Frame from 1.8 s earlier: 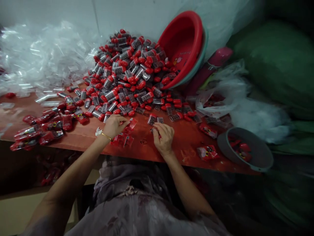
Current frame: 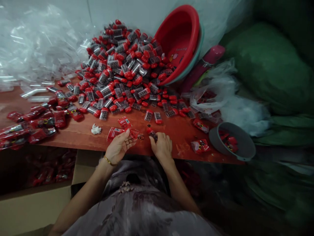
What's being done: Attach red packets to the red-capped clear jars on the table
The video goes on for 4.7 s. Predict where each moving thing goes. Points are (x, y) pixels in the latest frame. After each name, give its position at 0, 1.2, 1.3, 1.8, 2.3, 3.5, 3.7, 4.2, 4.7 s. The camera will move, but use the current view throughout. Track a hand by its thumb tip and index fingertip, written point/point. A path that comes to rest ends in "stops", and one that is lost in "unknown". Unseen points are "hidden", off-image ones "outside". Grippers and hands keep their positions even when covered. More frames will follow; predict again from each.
red packet: (133, 134) (139, 129) (139, 129) (138, 127) (133, 128) (131, 130) (129, 129) (141, 135) (137, 137)
red-capped clear jar: (152, 134) (152, 141) (152, 141) (148, 141) (141, 140) (142, 142) (143, 141) (150, 134) (157, 135)
left hand: (130, 130)/(131, 133) (143, 142)/(138, 137) (142, 141)/(138, 137) (139, 136)/(135, 136) (135, 130)/(134, 133) (132, 128)/(130, 135) (133, 129)/(133, 136) (145, 140)/(144, 145) (138, 131)/(136, 137)
right hand: (151, 137)/(154, 136) (148, 143)/(147, 143) (147, 142)/(147, 143) (144, 142)/(144, 142) (143, 141)/(141, 145) (147, 148)/(142, 139) (148, 147)/(145, 138) (147, 136)/(147, 131) (156, 141)/(154, 134)

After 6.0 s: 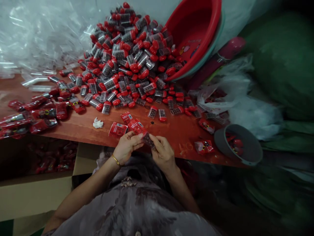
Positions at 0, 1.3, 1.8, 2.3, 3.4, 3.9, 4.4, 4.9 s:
red packet: (138, 128) (129, 130) (80, 135) hidden hidden hidden hidden hidden
red-capped clear jar: (147, 139) (135, 138) (83, 136) hidden hidden hidden hidden hidden
red-capped clear jar: (153, 113) (153, 113) (152, 111) (149, 123) stops
stack of red packets: (118, 129) (118, 129) (118, 129) (118, 129) (130, 132) (118, 132) (116, 129) (118, 131)
left hand: (145, 134)/(139, 133) (136, 137)/(136, 138) (90, 137)/(92, 139) (111, 122)/(109, 122) (138, 125)/(134, 119) (136, 124)/(131, 132) (135, 121)/(129, 105) (132, 119)/(132, 110)
right hand: (153, 145)/(150, 134) (133, 143)/(135, 131) (139, 121)/(143, 112) (144, 131)/(145, 124) (143, 125)/(141, 127) (143, 123)/(141, 130) (151, 120)/(148, 126) (150, 121)/(147, 128)

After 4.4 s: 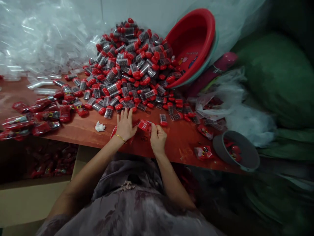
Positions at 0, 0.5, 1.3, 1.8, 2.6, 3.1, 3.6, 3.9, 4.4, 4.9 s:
red packet: (145, 126) (146, 123) (146, 118) (133, 120) (136, 128) (134, 127) (137, 131) (140, 134) (141, 131) (138, 128)
red-capped clear jar: (153, 127) (153, 127) (153, 127) (153, 127) (153, 127) (153, 126) (159, 139) (151, 148) (151, 142) (149, 139)
left hand: (136, 125)/(131, 110) (134, 124)/(134, 115) (138, 120)/(138, 119) (136, 123)/(134, 125) (139, 129)/(136, 131) (137, 125)/(135, 129) (135, 127)/(135, 130) (139, 131)/(137, 134) (143, 134)/(141, 136) (141, 132)/(141, 141)
right hand: (153, 124)/(149, 130) (152, 126)/(149, 132) (152, 123)/(148, 128) (143, 134)/(145, 131) (141, 128)/(139, 136) (149, 126)/(156, 129) (164, 140)/(161, 139) (155, 147)/(153, 148) (151, 143)/(149, 142) (146, 141)/(145, 140)

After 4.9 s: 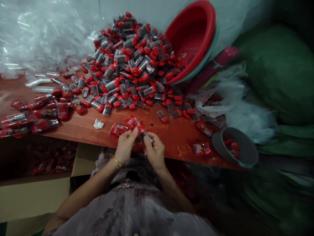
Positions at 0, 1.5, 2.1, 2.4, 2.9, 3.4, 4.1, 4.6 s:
red packet: (136, 125) (144, 123) (160, 136) (160, 138) (160, 137) (159, 137) (157, 137) (158, 140)
red-capped clear jar: (147, 136) (150, 136) (161, 136) (161, 138) (161, 138) (160, 137) (158, 138) (159, 141)
left hand: (139, 129)/(139, 137) (148, 133)/(148, 137) (154, 141)/(157, 135) (152, 142)/(157, 138) (156, 145)/(159, 131) (159, 141)/(162, 135) (157, 141)/(158, 136) (154, 144)/(157, 138)
right hand: (144, 138)/(143, 137) (150, 137)/(148, 136) (158, 141)/(157, 139) (154, 142)/(155, 138) (154, 142)/(155, 139) (163, 140)/(160, 139) (161, 141)/(158, 141) (156, 143)/(156, 139)

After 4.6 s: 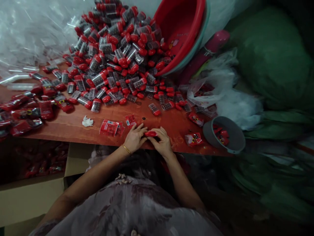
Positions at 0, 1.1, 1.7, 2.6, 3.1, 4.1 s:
red packet: (130, 120) (129, 119) (129, 124) (123, 123) (118, 120) (120, 127)
red-capped clear jar: (154, 109) (154, 109) (154, 109) (154, 109) (144, 125) (138, 140)
left hand: (147, 138)/(149, 131) (43, 154)/(37, 155) (130, 123)/(129, 129) (122, 119)/(121, 123) (118, 120)/(117, 123) (121, 125)/(122, 129)
right hand: (148, 136)/(148, 133) (132, 122)/(132, 122) (134, 132)/(138, 119) (138, 117)/(132, 119) (152, 127)/(148, 117) (138, 143)/(137, 144)

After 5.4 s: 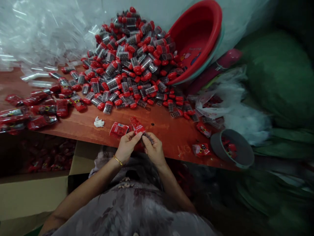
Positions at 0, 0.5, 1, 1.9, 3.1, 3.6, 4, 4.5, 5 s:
red packet: (138, 127) (134, 124) (132, 125) (134, 120) (129, 125) hidden hidden hidden hidden
red-capped clear jar: (148, 138) (143, 136) (141, 139) (142, 133) (140, 132) hidden hidden hidden hidden
handful of red-capped clear jars: hidden hidden hidden hidden (178, 108) (176, 99) (166, 105) (152, 115) (147, 121)
left hand: (143, 133)/(143, 134) (139, 131)/(139, 137) (141, 132)/(144, 133) (136, 129)/(138, 137) (139, 127)/(141, 130) unknown
right hand: (142, 137)/(140, 138) (142, 138)/(140, 139) (142, 138)/(138, 141) (140, 135)/(137, 136) (136, 135)/(135, 137) (160, 101)/(166, 98) (163, 102)/(168, 97) (150, 114)/(155, 107) (146, 116)/(150, 108)

